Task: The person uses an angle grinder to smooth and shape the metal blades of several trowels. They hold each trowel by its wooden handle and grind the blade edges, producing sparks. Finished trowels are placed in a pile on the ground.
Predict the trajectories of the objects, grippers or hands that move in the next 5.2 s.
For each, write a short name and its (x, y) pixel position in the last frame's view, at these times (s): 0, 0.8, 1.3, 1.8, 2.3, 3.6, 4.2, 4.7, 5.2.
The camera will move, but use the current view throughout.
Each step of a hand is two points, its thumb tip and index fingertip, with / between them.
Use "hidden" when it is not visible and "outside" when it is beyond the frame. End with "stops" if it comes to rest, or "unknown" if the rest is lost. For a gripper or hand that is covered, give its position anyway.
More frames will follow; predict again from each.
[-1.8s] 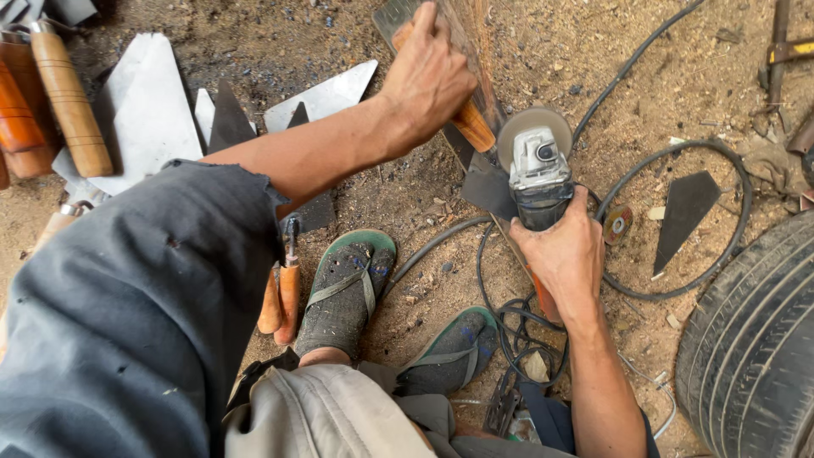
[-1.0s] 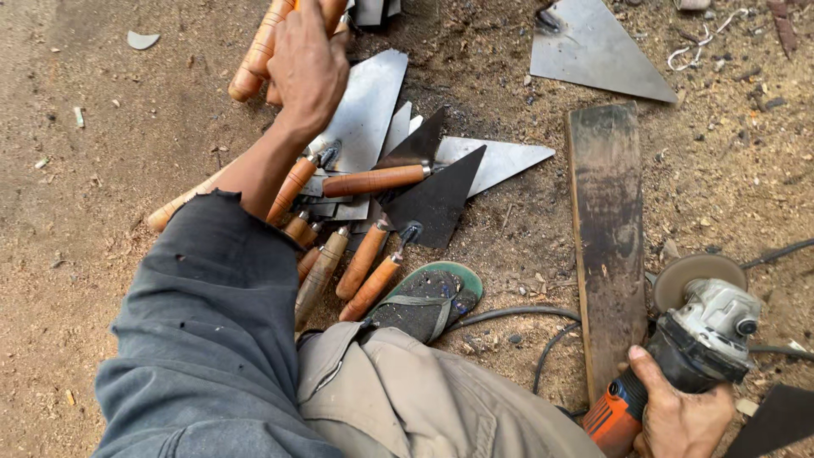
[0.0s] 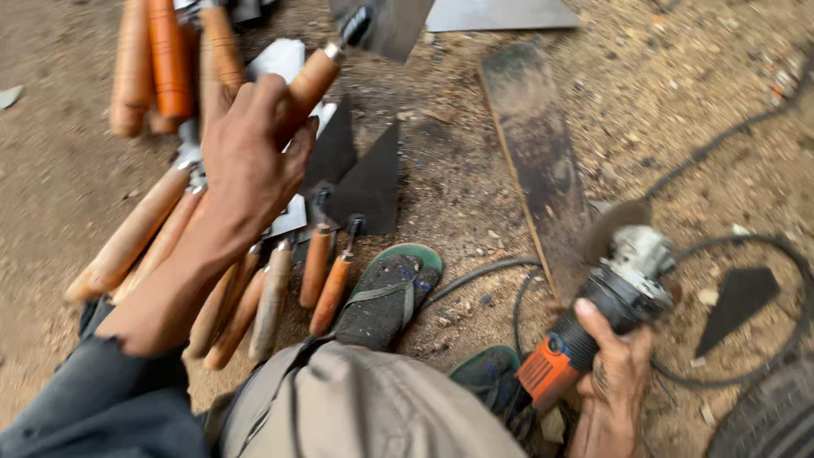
angle grinder: (617, 295) (584, 269) (584, 266) (576, 266) (592, 254) (607, 234) (604, 242) (598, 248) (596, 248)
wooden-handled trowel: (331, 53) (552, 220) (559, 221) (556, 218) (557, 221) (556, 216) stops
left hand: (306, 126)/(284, 103) (530, 293)/(532, 268) (537, 293)/(541, 266) (535, 293)/(539, 271) (533, 292)/(532, 267) (531, 290)/(534, 261) (535, 290)/(533, 267) stops
right hand: (584, 304)/(597, 288) (551, 294)/(595, 288) (552, 288)/(598, 284) (546, 295)/(599, 289) (557, 280)/(608, 274) (572, 265)/(622, 255) (568, 271)/(619, 266) (564, 279)/(612, 272) (564, 280)/(609, 273)

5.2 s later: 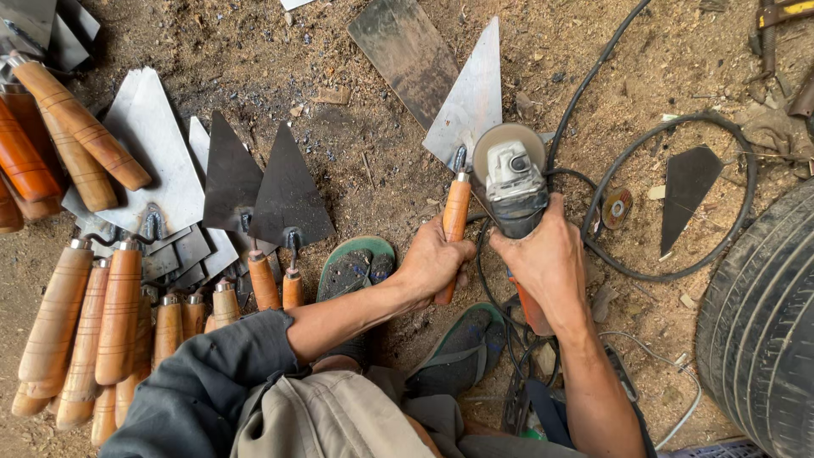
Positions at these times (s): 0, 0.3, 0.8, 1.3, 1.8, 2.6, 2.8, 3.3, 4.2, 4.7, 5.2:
angle grinder: (515, 191) (510, 185) (510, 187) (553, 173) (532, 173) (528, 169) (524, 166) (518, 149) (523, 147) (523, 148) (525, 159)
wooden-handled trowel: (462, 173) (461, 149) (464, 152) (459, 150) (474, 131) stops
left hand: (472, 251)/(468, 231) (471, 230)/(464, 210) (478, 226)/(471, 208) (402, 157)/(396, 148) (454, 69)/(430, 62) (448, 67)/(423, 71) (446, 68)/(422, 74) (442, 71)/(422, 71) (437, 74)/(421, 73) stops
right hand: (496, 235)/(537, 211) (492, 231)/(532, 203) (492, 229)/(535, 197) (521, 217)/(562, 186) (511, 221)/(556, 186) (509, 213)/(554, 180) (510, 209)/(563, 170) (500, 194)/(548, 153) (502, 191)/(551, 159) (504, 192)/(548, 165) (504, 204)/(549, 169)

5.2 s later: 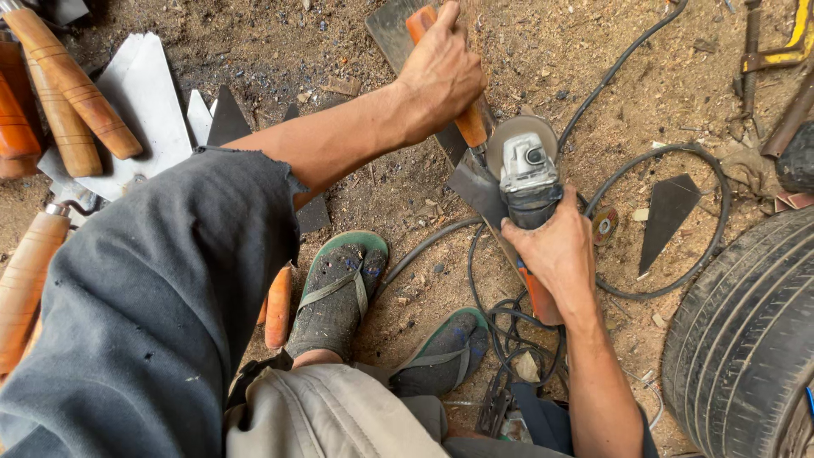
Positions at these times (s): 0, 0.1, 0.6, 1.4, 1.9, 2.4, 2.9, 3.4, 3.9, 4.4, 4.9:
angle grinder: (530, 183) (536, 183) (536, 186) (531, 201) (521, 203) (528, 192) (547, 200) (510, 204) (505, 210) (501, 210) (513, 187)
wooden-handled trowel: (478, 145) (480, 146) (480, 141) (88, 21) (50, 84) stops
wooden-handled trowel: (282, 276) (282, 276) (282, 276) (282, 276) (282, 276) (282, 230) (448, 161) (464, 175) stops
left hand: (450, 91)/(435, 87) (450, 91)/(436, 87) (448, 91)/(435, 90) (81, 71)/(26, 56) (90, 136)/(78, 108) (287, 261)/(282, 239) (444, 221)/(437, 190) (467, 253)/(470, 223) (469, 255)/(469, 233) (471, 252)/(467, 238) (465, 255)/(462, 232)
right hand: (507, 223)/(551, 194) (510, 220)/(554, 197) (510, 223)/(550, 200) (499, 229)/(510, 217) (492, 229)/(504, 215) (496, 222)/(511, 214) (508, 231)/(530, 208) (486, 236)/(531, 218) (483, 242)/(525, 222) (482, 244)/(528, 226) (492, 227)/(545, 201)

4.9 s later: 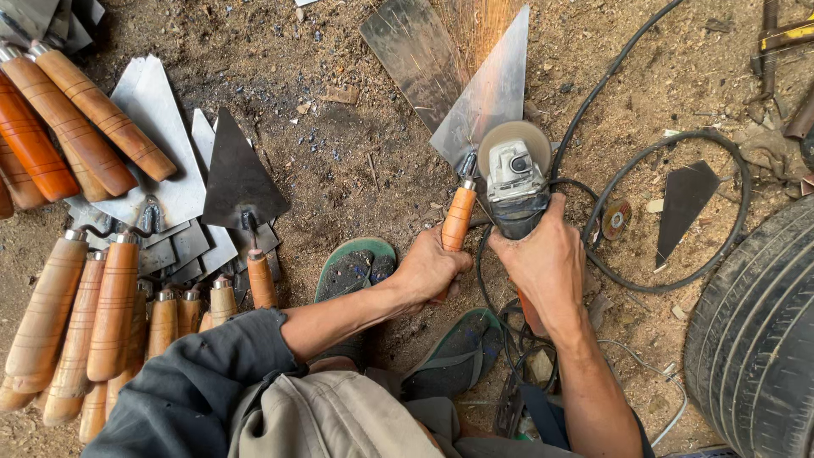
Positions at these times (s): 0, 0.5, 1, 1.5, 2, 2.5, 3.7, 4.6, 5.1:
angle grinder: (516, 191) (524, 184) (532, 174) (525, 177) (525, 179) (520, 191) (508, 213) (524, 191) (525, 191)
wooden-handled trowel: (468, 181) (473, 183) (470, 181) (467, 177) (468, 176) (465, 178) (463, 177) (471, 139) (468, 140)
left hand: (470, 263)/(467, 239) (468, 263)/(460, 244) (464, 262)/(459, 242) (467, 262)/(462, 242) (469, 260)/(462, 243) (471, 259)/(466, 239) (473, 258)/(467, 241) (438, 70)/(419, 68) (432, 77)/(419, 72)
right hand: (496, 233)/(550, 203) (506, 225)/(559, 188) (508, 215)/(554, 188) (501, 219)/(546, 194) (501, 220)/(549, 194) (496, 233)/(540, 208) (487, 245)/(531, 219) (502, 232)/(546, 204) (504, 234)/(546, 201)

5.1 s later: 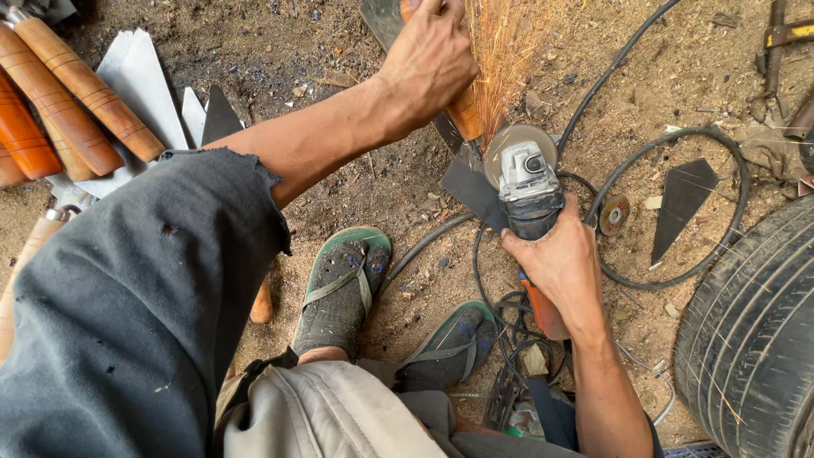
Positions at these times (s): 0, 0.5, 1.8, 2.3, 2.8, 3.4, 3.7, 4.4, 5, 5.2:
angle grinder: (530, 192) (525, 184) (516, 160) (524, 170) (527, 178) (527, 185) (528, 181) (572, 212) (545, 224) (551, 228)
wooden-handled trowel: (473, 139) (471, 139) (472, 142) (472, 142) (469, 141) (472, 138) (473, 138) (270, 83) outside outside
wooden-handled trowel: (220, 118) (220, 118) (220, 118) (220, 118) (220, 118) (220, 118) (220, 118) (220, 118) (220, 118) (224, 264)
left hand: (438, 73)/(424, 67) (432, 75)/(423, 69) (437, 74)/(423, 68) (436, 71)/(420, 68) (433, 71)/(416, 72) (428, 76)/(414, 80) (427, 75)/(410, 82) (238, 158)/(219, 140) (179, 255)/(176, 235) (249, 292)/(231, 265)
right hand: (508, 235)/(551, 203) (506, 226)/(551, 195) (497, 203)/(538, 172) (503, 211)/(547, 176) (505, 216)/(546, 193) (503, 225)/(545, 201) (503, 220)/(548, 196) (528, 239)/(545, 212) (510, 246)/(524, 222) (514, 247)/(533, 222)

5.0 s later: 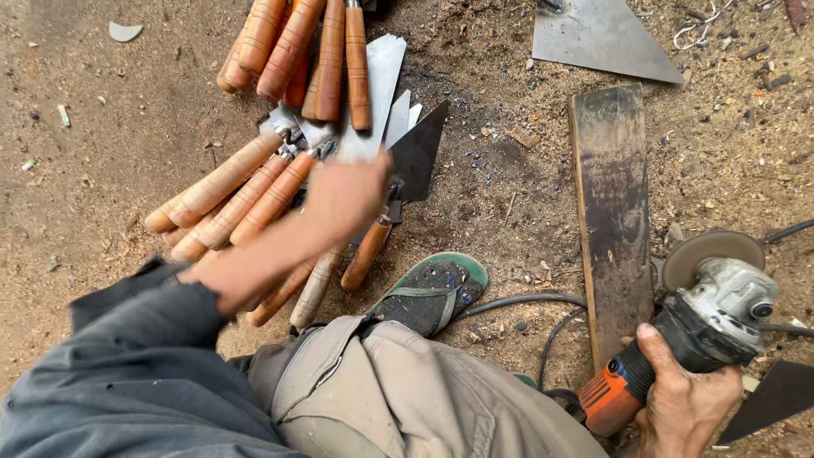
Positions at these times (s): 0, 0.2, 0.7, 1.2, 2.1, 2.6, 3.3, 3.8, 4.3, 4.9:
angle grinder: (697, 331) (702, 338) (720, 324) (656, 317) (649, 316) (669, 302) (686, 296) (679, 303) (670, 307) (663, 314)
wooden-handled trowel: (390, 207) (405, 203) (626, 228) (652, 261) stops
left hand: (367, 180)/(373, 165) (395, 236)/(401, 208) (558, 280)/(564, 255) (595, 321)/(598, 304) (599, 324)/(603, 308) (591, 322)/(591, 307) (588, 317)/(586, 303) (592, 319)/(592, 305) stops
right hand: (648, 331)/(671, 319) (652, 334)/(681, 324) (653, 333)/(668, 336) (616, 333)/(666, 342) (611, 334)/(662, 341) (629, 319)/(688, 329) (645, 316)/(713, 318) (636, 323)/(688, 330) (626, 327)/(686, 333) (619, 334)/(668, 344)

